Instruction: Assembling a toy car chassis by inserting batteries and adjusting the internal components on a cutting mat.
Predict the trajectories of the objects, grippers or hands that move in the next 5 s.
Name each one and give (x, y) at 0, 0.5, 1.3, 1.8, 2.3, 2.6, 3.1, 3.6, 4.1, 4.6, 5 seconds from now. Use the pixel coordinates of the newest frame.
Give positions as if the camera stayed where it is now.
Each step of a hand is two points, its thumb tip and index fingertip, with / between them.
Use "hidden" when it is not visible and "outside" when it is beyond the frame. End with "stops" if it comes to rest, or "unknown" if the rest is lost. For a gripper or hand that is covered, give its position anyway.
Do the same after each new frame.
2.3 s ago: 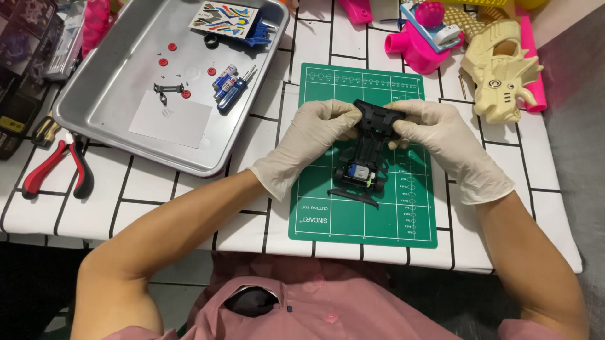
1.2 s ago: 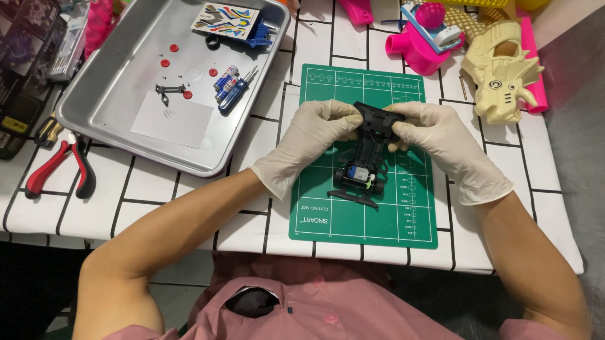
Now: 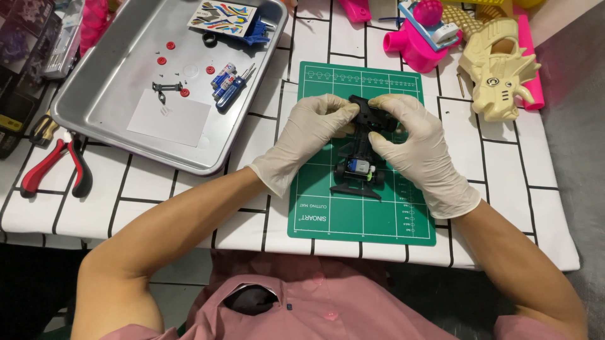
small black rubber tire: (210, 40) (210, 40) (210, 40) (210, 40) (210, 40) (210, 40) (210, 40) (210, 40) (211, 48) (264, 74) (319, 101)
left hand: (362, 107)/(355, 111) (361, 107)/(355, 112) (355, 120)/(348, 101) (353, 123)/(347, 105) (351, 125)/(346, 105) (352, 124)/(345, 101) (288, 43)/(289, 41) (201, 54)/(209, 35) (214, 63)/(210, 60) (218, 50)/(218, 48) (320, 106)/(330, 97)
right hand: (369, 132)/(372, 103) (376, 125)/(373, 101) (378, 130)/(376, 108) (368, 133)/(370, 117) (363, 132)/(371, 118) (366, 130)/(372, 116) (394, 119)/(391, 103) (402, 116)/(396, 107) (397, 117)/(391, 108) (392, 122)/(389, 107) (378, 130)/(376, 105)

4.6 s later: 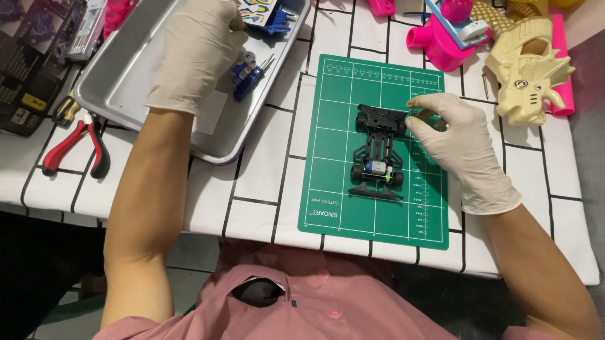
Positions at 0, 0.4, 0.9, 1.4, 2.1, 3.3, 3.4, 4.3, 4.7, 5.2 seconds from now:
black toy car chassis: (379, 149) (379, 149) (378, 151) (386, 145) (395, 148) (401, 157) stops
small black rubber tire: (283, 64) (338, 94) (346, 112) (360, 118) (366, 110) (382, 128) stops
left hand: (237, 38)/(238, 35) (338, 99)/(349, 90) (344, 122)/(354, 109) (362, 130)/(365, 103) (365, 120)/(372, 96) (383, 135)/(385, 110) (382, 134)/(384, 111) (382, 135)/(380, 113) (384, 139)/(381, 117) (387, 143)/(386, 120)
right hand: (411, 120)/(409, 103) (396, 127)/(396, 101) (385, 129)/(394, 109) (394, 121)/(408, 104) (384, 126)/(394, 106) (379, 138)/(397, 114) stops

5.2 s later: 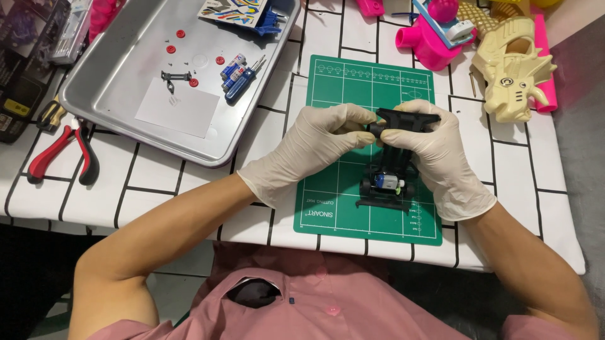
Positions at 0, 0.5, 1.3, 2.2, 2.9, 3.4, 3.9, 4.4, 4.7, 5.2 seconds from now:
right hand: (372, 138)/(390, 115) (373, 139)/(391, 118) (375, 139)/(392, 119) (370, 136)/(393, 115) (373, 137)/(394, 118) (370, 136)/(393, 118) (361, 147)/(381, 126) (369, 139)/(391, 115) (369, 143)/(390, 119) (364, 141)/(387, 118)

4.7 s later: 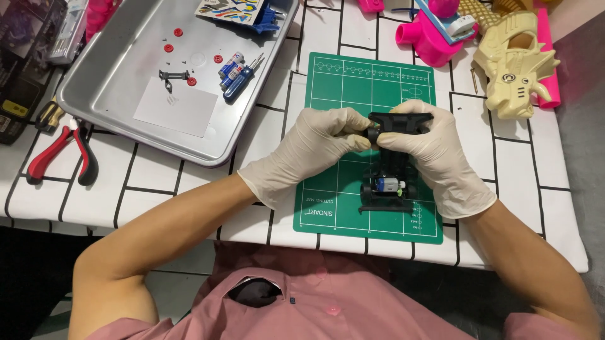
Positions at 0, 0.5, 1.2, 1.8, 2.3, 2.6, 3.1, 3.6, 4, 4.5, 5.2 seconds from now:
black toy car chassis: (393, 161) (395, 158) (394, 159) (393, 159) (390, 165) (390, 164) (391, 155) (381, 150) (377, 144) (373, 147) (369, 149)
small black rubber tire: (372, 134) (374, 131) (376, 132) (374, 131) (372, 137) (372, 135) (378, 127) (369, 120) (365, 115) hidden hidden
left hand: (372, 145)/(371, 123) (377, 139)/(376, 121) (377, 139)/(379, 122) (375, 138)/(375, 118) (372, 146)/(372, 128) (376, 145)/(377, 129) (382, 134)/(379, 120) (374, 128)/(371, 112) (362, 114)/(366, 109) (356, 119)/(361, 112) (361, 122)/(358, 106)
right hand: (369, 141)/(390, 118) (364, 140)/(388, 116) (370, 140)/(393, 118) (372, 138)/(393, 116) (369, 145)/(390, 122) (368, 142)/(388, 121) (371, 137)/(390, 116) (398, 104)/(385, 105) (409, 132)/(395, 119) (399, 128)/(389, 126) (390, 128)/(384, 128)

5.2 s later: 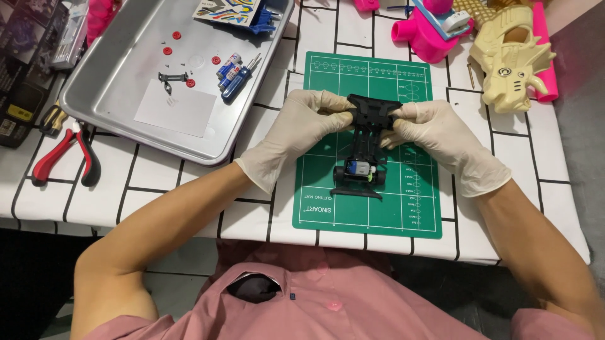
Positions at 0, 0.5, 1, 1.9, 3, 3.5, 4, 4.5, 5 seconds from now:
right hand: (387, 125)/(380, 125) (387, 123)/(380, 125) (385, 124)/(379, 126) (392, 121)/(385, 116) (395, 123)/(389, 116) (383, 125)/(387, 89) (364, 129)/(367, 95) (372, 123)/(367, 102) (372, 122)/(367, 105)

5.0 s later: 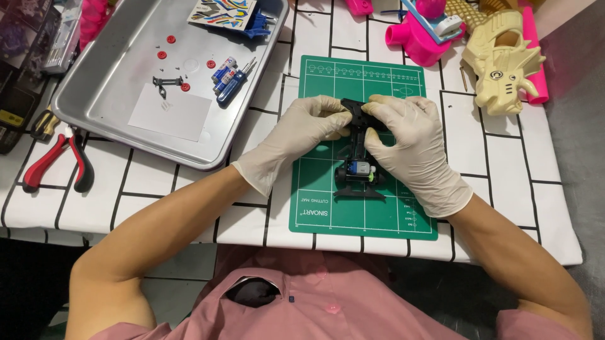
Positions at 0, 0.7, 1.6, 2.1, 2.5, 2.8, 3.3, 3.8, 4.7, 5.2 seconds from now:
black plastic battery clip bar: (167, 81) (167, 81) (167, 81) (167, 81) (167, 81) (167, 81) (165, 84) (149, 67) (358, 137) (358, 141)
left hand: (355, 119)/(350, 111) (351, 126)/(339, 94) (343, 132)/(347, 103) (337, 96)/(341, 63) unknown
right hand: (369, 125)/(364, 108) (368, 127)/(364, 113) (385, 118)/(377, 106) (393, 115)/(384, 99) (398, 111)/(389, 99) (398, 110)/(389, 100) (398, 108)/(389, 102) (396, 109)/(387, 101) (357, 138)/(363, 133) (358, 137)/(364, 138)

